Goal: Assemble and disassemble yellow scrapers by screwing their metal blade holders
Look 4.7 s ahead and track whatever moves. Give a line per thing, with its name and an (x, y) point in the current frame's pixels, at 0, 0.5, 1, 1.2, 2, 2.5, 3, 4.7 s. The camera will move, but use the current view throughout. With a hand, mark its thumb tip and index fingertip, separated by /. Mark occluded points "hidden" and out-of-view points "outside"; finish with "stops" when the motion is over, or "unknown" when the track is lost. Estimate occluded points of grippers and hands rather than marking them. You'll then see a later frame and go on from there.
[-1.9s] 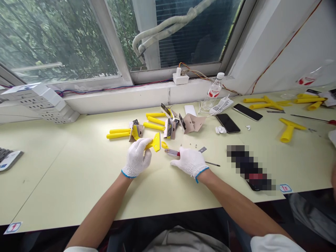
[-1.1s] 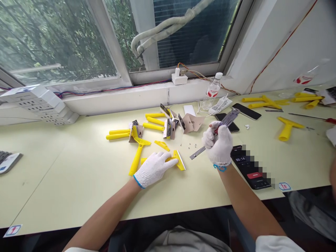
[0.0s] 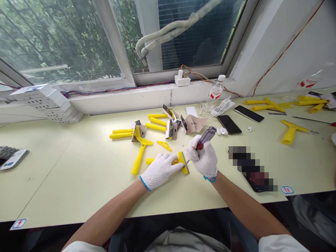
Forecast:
red and clear handled screwdriver: (199, 146) (196, 146) (198, 146) (198, 146) (186, 149) (196, 152) (195, 154) (194, 172)
yellow scraper: (170, 162) (169, 162) (169, 161) (169, 161) (168, 161) (168, 162) (168, 163) (163, 167)
left hand: (171, 166)/(182, 165) (171, 167)/(182, 165) (171, 166)/(182, 164) (170, 166)/(182, 164) (171, 166)/(181, 165) (170, 167)/(182, 165) (170, 168)/(182, 165) (179, 175)/(182, 173)
right hand: (204, 141)/(195, 148) (196, 138)/(193, 140) (200, 138)/(196, 140) (200, 139)/(196, 141) (189, 148)/(184, 135) (197, 146)/(200, 132) (196, 151)/(195, 141) (186, 166)/(192, 175)

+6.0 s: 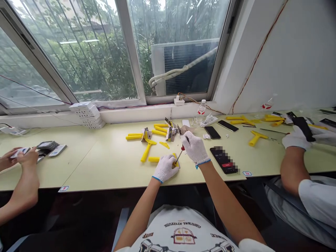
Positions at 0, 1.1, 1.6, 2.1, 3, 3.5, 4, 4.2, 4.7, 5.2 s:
red and clear handled screwdriver: (183, 148) (178, 145) stops
right hand: (182, 136)/(184, 141) (177, 137)/(178, 138) (177, 137)/(179, 137) (175, 135)/(179, 136) (175, 138)/(178, 136) (176, 137)/(180, 136) (177, 139)/(173, 137) (177, 141)/(173, 138) (174, 140)/(178, 140) (177, 137)/(177, 135)

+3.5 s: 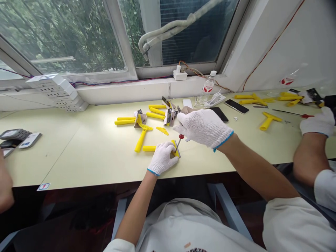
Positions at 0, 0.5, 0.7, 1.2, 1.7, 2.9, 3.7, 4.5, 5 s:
red and clear handled screwdriver: (181, 137) (181, 137) (180, 137) (177, 138) (180, 138) (180, 137) (183, 137) (198, 123) (203, 137)
left hand: (176, 157)/(175, 153) (176, 157)/(175, 153) (175, 157)/(175, 153) (175, 157)/(174, 154) (176, 157)/(175, 153) (176, 157)/(175, 153) (176, 157)/(175, 153) (175, 157)/(175, 154) (177, 158)/(174, 140)
right hand: (179, 126)/(184, 124) (180, 128)/(174, 125) (180, 131)/(174, 127) (177, 130)/(181, 129) (180, 126)/(179, 122) (181, 129)/(179, 129) (185, 133)/(181, 131) (196, 114)/(194, 116) (196, 127)/(200, 124)

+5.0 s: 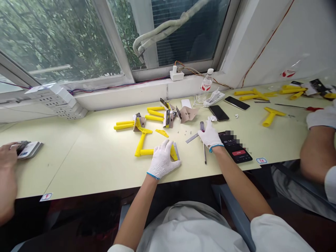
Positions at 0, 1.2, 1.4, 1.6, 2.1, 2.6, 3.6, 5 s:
red and clear handled screwdriver: (203, 138) (202, 125) stops
yellow scraper: (160, 152) (154, 146) (157, 143) (159, 142) (168, 132) stops
yellow blade clamp plate: (174, 152) (167, 145) (169, 143) (171, 141) (168, 145) stops
metal scraper blade: (177, 150) hidden hidden hidden (194, 144) (194, 144) hidden hidden
left hand: (178, 160)/(174, 143) (171, 155)/(168, 135) (174, 154)/(170, 133) (177, 151)/(172, 130) (169, 137)/(164, 122) (165, 133)/(167, 128) (164, 134)/(165, 130) (165, 135)/(165, 133)
right hand: (196, 128)/(200, 124) (184, 153)/(184, 143) (181, 146)/(179, 137) (177, 138)/(175, 132) (178, 137)/(178, 136) (180, 132)/(178, 131) (176, 131)/(177, 127) unknown

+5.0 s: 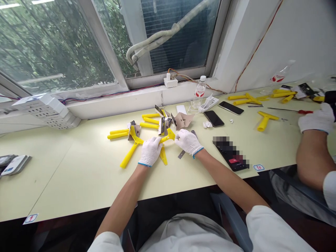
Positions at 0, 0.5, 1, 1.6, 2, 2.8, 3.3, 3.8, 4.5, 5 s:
yellow scraper: (164, 139) (163, 139) (163, 139) (163, 138) (163, 138) (164, 141) (163, 140) (155, 135) (143, 134) (133, 138)
metal scraper blade: hidden hidden (186, 154) (189, 152) (186, 158) hidden hidden (192, 145) stops
left hand: (161, 144)/(161, 141) (160, 144)/(160, 140) (160, 144)/(160, 140) (161, 144)/(161, 140) (161, 144)/(161, 140) (160, 145)/(161, 141) (157, 142)/(159, 140) (152, 139)/(151, 136) (144, 137)/(142, 133) (135, 141)/(133, 140)

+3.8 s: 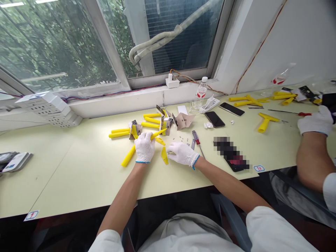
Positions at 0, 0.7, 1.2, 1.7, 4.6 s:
yellow scraper: (155, 134) (144, 133) (134, 138) (131, 145) (126, 147)
yellow blade clamp plate: (164, 155) (164, 155) (164, 154) (168, 153) (156, 143)
yellow scraper with cardboard sleeve: (126, 130) (126, 130) (126, 130) (126, 130) (135, 125)
left hand: (153, 139)/(152, 135) (145, 136)/(143, 132) (136, 140)/(134, 140) (142, 137)/(140, 134) (130, 132)/(132, 128)
right hand: (168, 154)/(169, 154) (177, 149)/(177, 149) (166, 165)/(160, 158) (171, 153)/(170, 151) (176, 139)/(175, 133)

